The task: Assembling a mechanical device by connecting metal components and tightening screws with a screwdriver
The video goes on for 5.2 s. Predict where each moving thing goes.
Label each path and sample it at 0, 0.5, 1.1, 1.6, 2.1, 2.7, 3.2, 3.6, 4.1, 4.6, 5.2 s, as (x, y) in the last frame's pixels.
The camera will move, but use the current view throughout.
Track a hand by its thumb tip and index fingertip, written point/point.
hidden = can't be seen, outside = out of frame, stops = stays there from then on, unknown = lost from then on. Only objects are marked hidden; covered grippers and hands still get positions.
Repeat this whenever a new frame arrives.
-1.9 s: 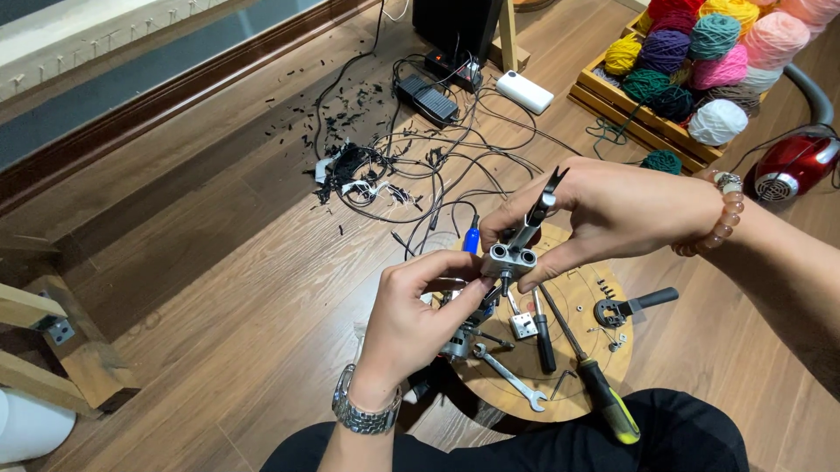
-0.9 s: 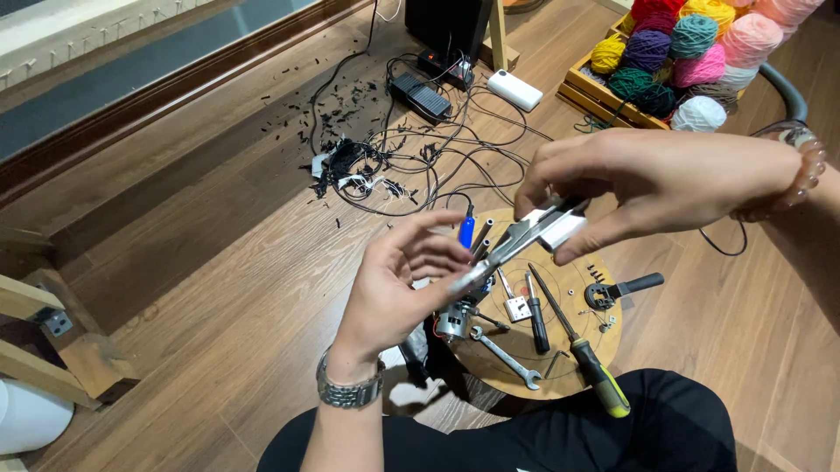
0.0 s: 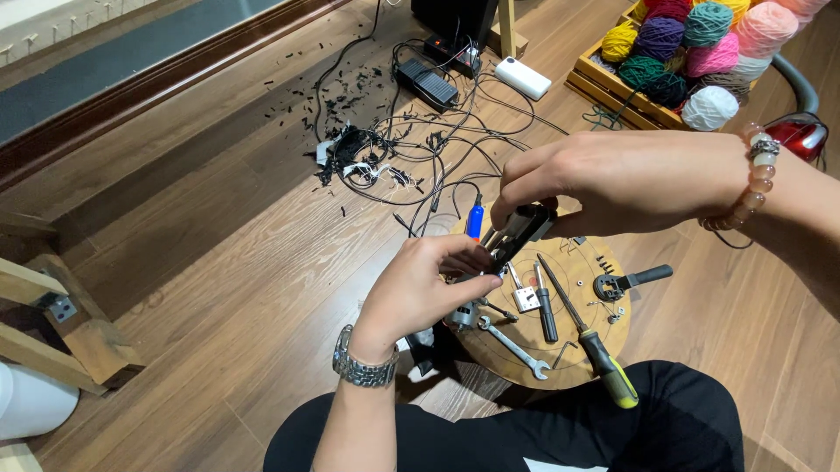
metal slider block with scissor tip: (520, 232) (518, 234) (522, 232) (526, 229) (516, 290) (505, 304) (503, 299) (498, 301) (481, 266) (493, 204) (527, 197)
left hand: (500, 282)/(494, 271) (501, 273)/(495, 269) (507, 266)/(499, 225) (506, 262)/(498, 230) (495, 299)/(488, 259) (490, 316)/(479, 284) (482, 304)/(475, 271) (468, 299)/(474, 266) (468, 277)/(461, 241) (473, 238)/(454, 200) (499, 224)/(504, 182)
right hand: (544, 238)/(502, 234) (544, 242)/(502, 237) (548, 249)/(489, 229) (548, 250)/(500, 236) (525, 314)/(486, 286) (519, 325)/(463, 300) (542, 340)/(472, 278) (539, 335)/(479, 274) (500, 308)/(463, 245) (515, 245)/(492, 176) (545, 243)/(530, 194)

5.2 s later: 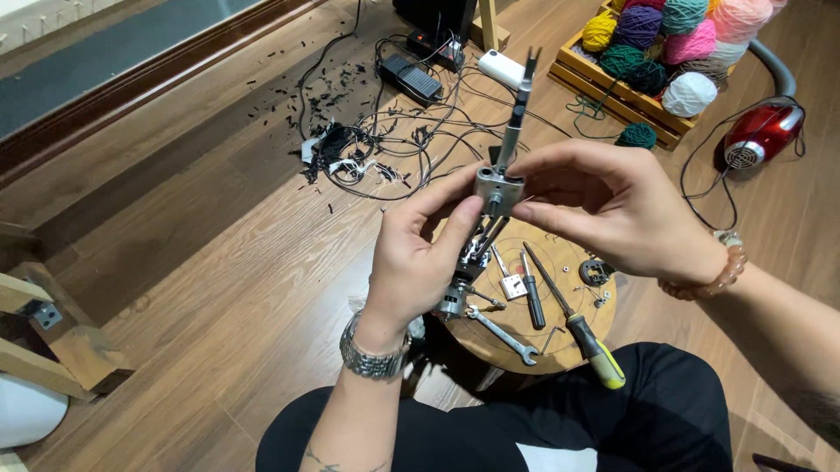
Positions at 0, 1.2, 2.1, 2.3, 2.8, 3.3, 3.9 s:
left hand: (478, 205)/(481, 164) (477, 228)/(489, 179) stops
right hand: (522, 220)/(505, 174) (509, 230)/(512, 196) (506, 226)/(512, 197) (508, 231)/(515, 198) (506, 230)/(512, 197) (506, 227)/(508, 197) (518, 224)/(523, 205)

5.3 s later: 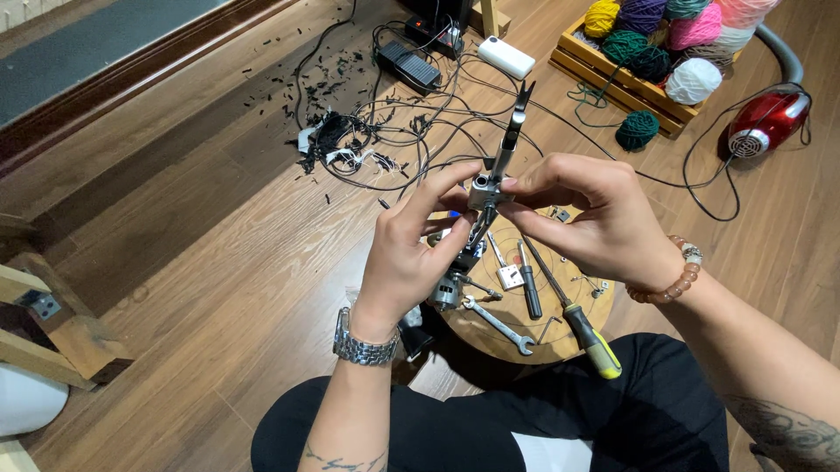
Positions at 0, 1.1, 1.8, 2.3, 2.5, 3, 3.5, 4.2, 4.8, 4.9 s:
metal slider block with scissor tip: (492, 181) (499, 172) (500, 172) (496, 172) (499, 172) (504, 176) (508, 175) (504, 177) (484, 181) (449, 175)
tufting gun body with blue handle: (463, 257) (478, 231) (486, 230) (483, 232) (482, 232) (484, 242) (491, 269) (483, 279) (464, 275) (445, 268)
left hand: (469, 218)/(475, 165) (524, 197)/(490, 187) (523, 198)/(496, 185) (519, 199)/(495, 191) (520, 202)/(494, 188) (520, 205)/(490, 187) (526, 204)/(494, 169) (526, 206)/(482, 201) (505, 207)/(466, 203) (476, 204)/(441, 196)
right hand: (506, 215)/(515, 198) (503, 215)/(515, 197) (501, 215)/(499, 220) (500, 216)/(498, 219) (499, 219)/(498, 216) (503, 241)/(503, 231) (477, 297)/(478, 288) (450, 308)/(481, 244) (457, 267)/(452, 240) (435, 267)/(434, 229)

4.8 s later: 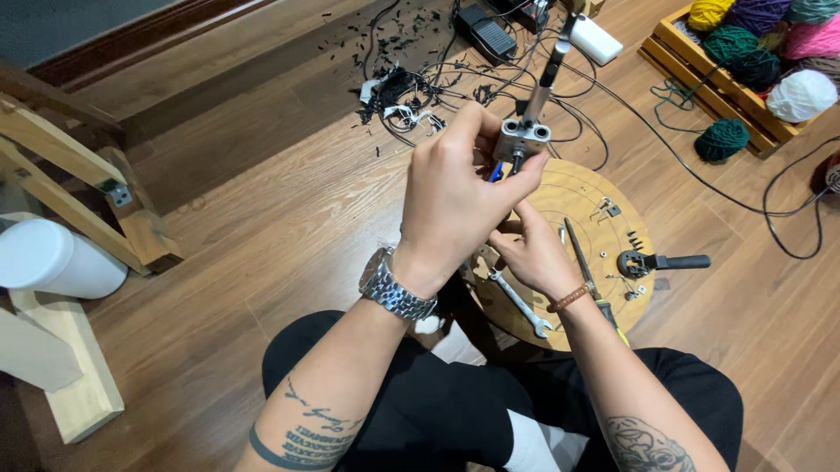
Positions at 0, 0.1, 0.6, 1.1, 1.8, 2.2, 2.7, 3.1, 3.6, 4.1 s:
metal slider block with scissor tip: (526, 125) (492, 111) (281, 128) (273, 174) (295, 206) (310, 223) (310, 222) (307, 223) (303, 218) (304, 215)
tufting gun body with blue handle: (488, 229) (471, 218) (312, 211) (303, 236) (322, 243) (327, 247) (328, 243) (329, 242) (304, 213) (291, 210)
left hand: (542, 156)/(504, 145) (513, 146)/(480, 132) (305, 153)/(275, 142) (291, 195)/(270, 184) (313, 222)/(292, 199) (324, 240)/(302, 220) (322, 239)/(302, 215) (314, 239)/(301, 207) (317, 239)/(294, 210) (315, 237)/(294, 212)
right hand: (485, 227)/(486, 201) (463, 223)/(471, 186) (311, 219)/(329, 204) (308, 249)/(322, 223) (324, 263)/(337, 244) (336, 270)/(349, 254) (341, 261)/(350, 259) (343, 273)/(348, 261) (305, 219)/(281, 201) (299, 213)/(280, 204)

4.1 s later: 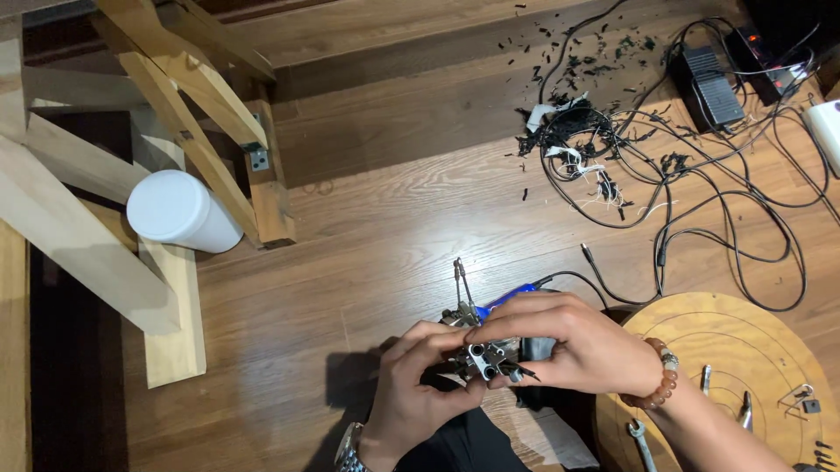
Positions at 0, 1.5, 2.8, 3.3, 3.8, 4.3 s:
metal slider block with scissor tip: (488, 361) (482, 360) (469, 365) (473, 364) stops
left hand: (483, 375)/(472, 341) (463, 350)/(463, 336) stops
right hand: (497, 381)/(468, 340) (489, 355)/(463, 341) (481, 389)/(459, 345) (493, 383)/(460, 348) (491, 387)/(461, 345) (486, 384)/(461, 343)

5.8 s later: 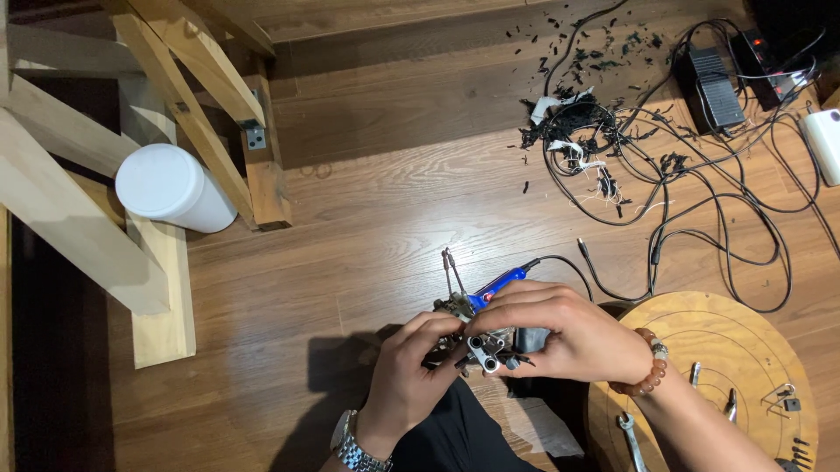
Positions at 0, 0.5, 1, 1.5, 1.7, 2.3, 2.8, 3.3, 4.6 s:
metal slider block with scissor tip: (487, 353) (552, 290) (640, 349) (648, 359) (656, 368) (669, 411) stops
tufting gun body with blue handle: (462, 319) (468, 330) (471, 342) (469, 342) (469, 348) (478, 356) (480, 354) (482, 356) (491, 356)
left hand: (465, 344)/(464, 326) (448, 349)/(465, 326) (442, 355)/(464, 323) (456, 355)/(462, 319) (473, 355)/(464, 322) (476, 347)/(479, 339) (469, 351)/(482, 345) (469, 352)/(480, 343) (474, 347)/(487, 345)
right hand: (491, 376)/(471, 335) (544, 309)/(538, 275) (616, 362)/(633, 375) (617, 358)/(659, 378) (628, 362)/(670, 386) (471, 383)/(478, 352) (472, 369)/(469, 366) stops

